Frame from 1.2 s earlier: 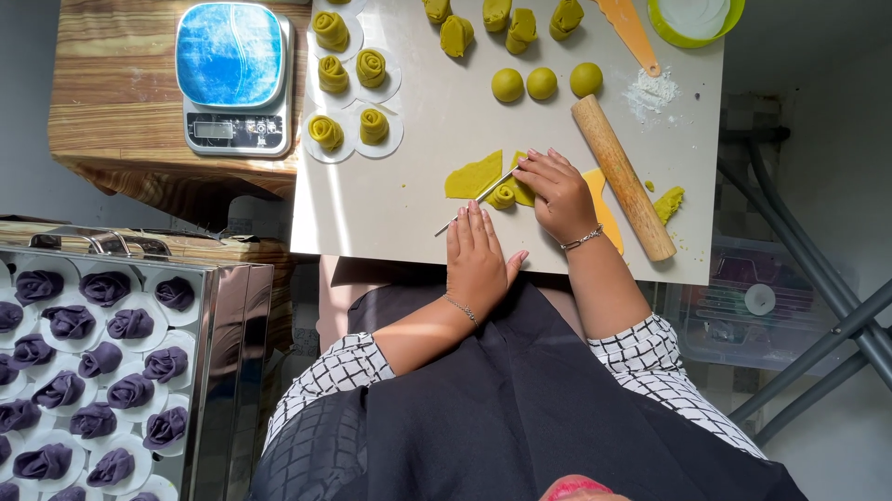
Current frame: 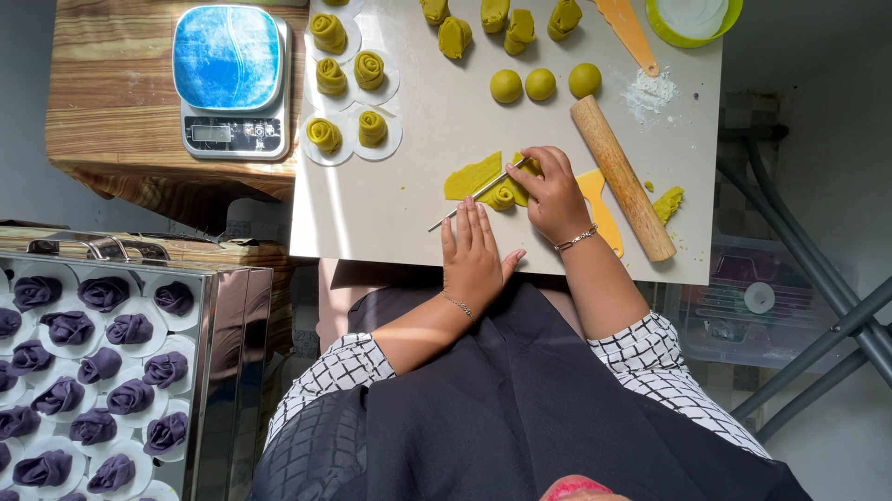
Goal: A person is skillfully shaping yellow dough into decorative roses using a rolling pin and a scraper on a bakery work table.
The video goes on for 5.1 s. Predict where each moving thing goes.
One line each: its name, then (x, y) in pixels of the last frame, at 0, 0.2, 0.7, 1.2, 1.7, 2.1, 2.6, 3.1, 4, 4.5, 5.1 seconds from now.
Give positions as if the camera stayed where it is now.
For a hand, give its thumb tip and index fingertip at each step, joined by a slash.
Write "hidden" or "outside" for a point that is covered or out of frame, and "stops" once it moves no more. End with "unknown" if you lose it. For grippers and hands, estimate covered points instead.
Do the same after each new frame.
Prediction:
thin metal rod: (478, 195) (477, 194) (471, 188) (473, 192) (467, 188) (468, 188) (467, 188) (462, 182) (460, 176) (458, 170) (455, 167)
left hand: (525, 253)/(481, 211) (526, 254)/(483, 210) (523, 246)/(479, 203) (524, 249)/(482, 206) (523, 246)/(474, 198) (522, 245)/(475, 198) (523, 247)/(476, 198) (519, 238)/(469, 191) (516, 225)/(463, 179) (512, 217)/(457, 172) (508, 206)/(451, 163)
right hand: (538, 179)/(509, 168) (534, 180)/(510, 169) (526, 178)/(500, 163) (527, 180)/(504, 166) (519, 172)/(494, 157) (529, 175)/(499, 157) (523, 178)/(498, 164) (521, 174)/(493, 157) (520, 165)/(488, 151) (498, 164)/(482, 144) (490, 159)/(475, 134)

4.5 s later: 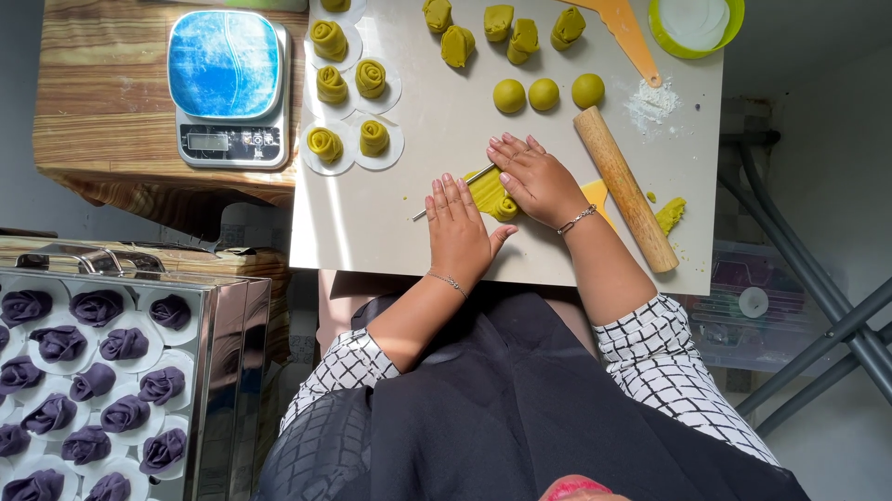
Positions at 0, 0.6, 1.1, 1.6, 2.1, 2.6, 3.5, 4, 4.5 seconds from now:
thin metal rod: (464, 184) (460, 181) (455, 177) (439, 168) stops
small orange plastic scraper: (601, 210) (601, 210) (601, 210) (602, 213) (603, 216) (592, 229) (574, 230) (567, 215) (565, 196)
left hand: (517, 229)/(461, 183) (512, 218)/(455, 174) (493, 201)/(440, 165) (496, 224)/(472, 183) (488, 223)/(462, 185) (498, 229)/(479, 188) (475, 216)/(449, 183) (474, 217)/(450, 184) (485, 185)/(487, 164)
right hand: (502, 176)/(486, 155) (495, 171)/(479, 144) (523, 164)/(502, 136) (597, 153)/(594, 139) (610, 247)/(624, 233) (605, 254)/(612, 248) (588, 252)/(592, 238) (571, 228)/(573, 214) (558, 202)/(558, 185)

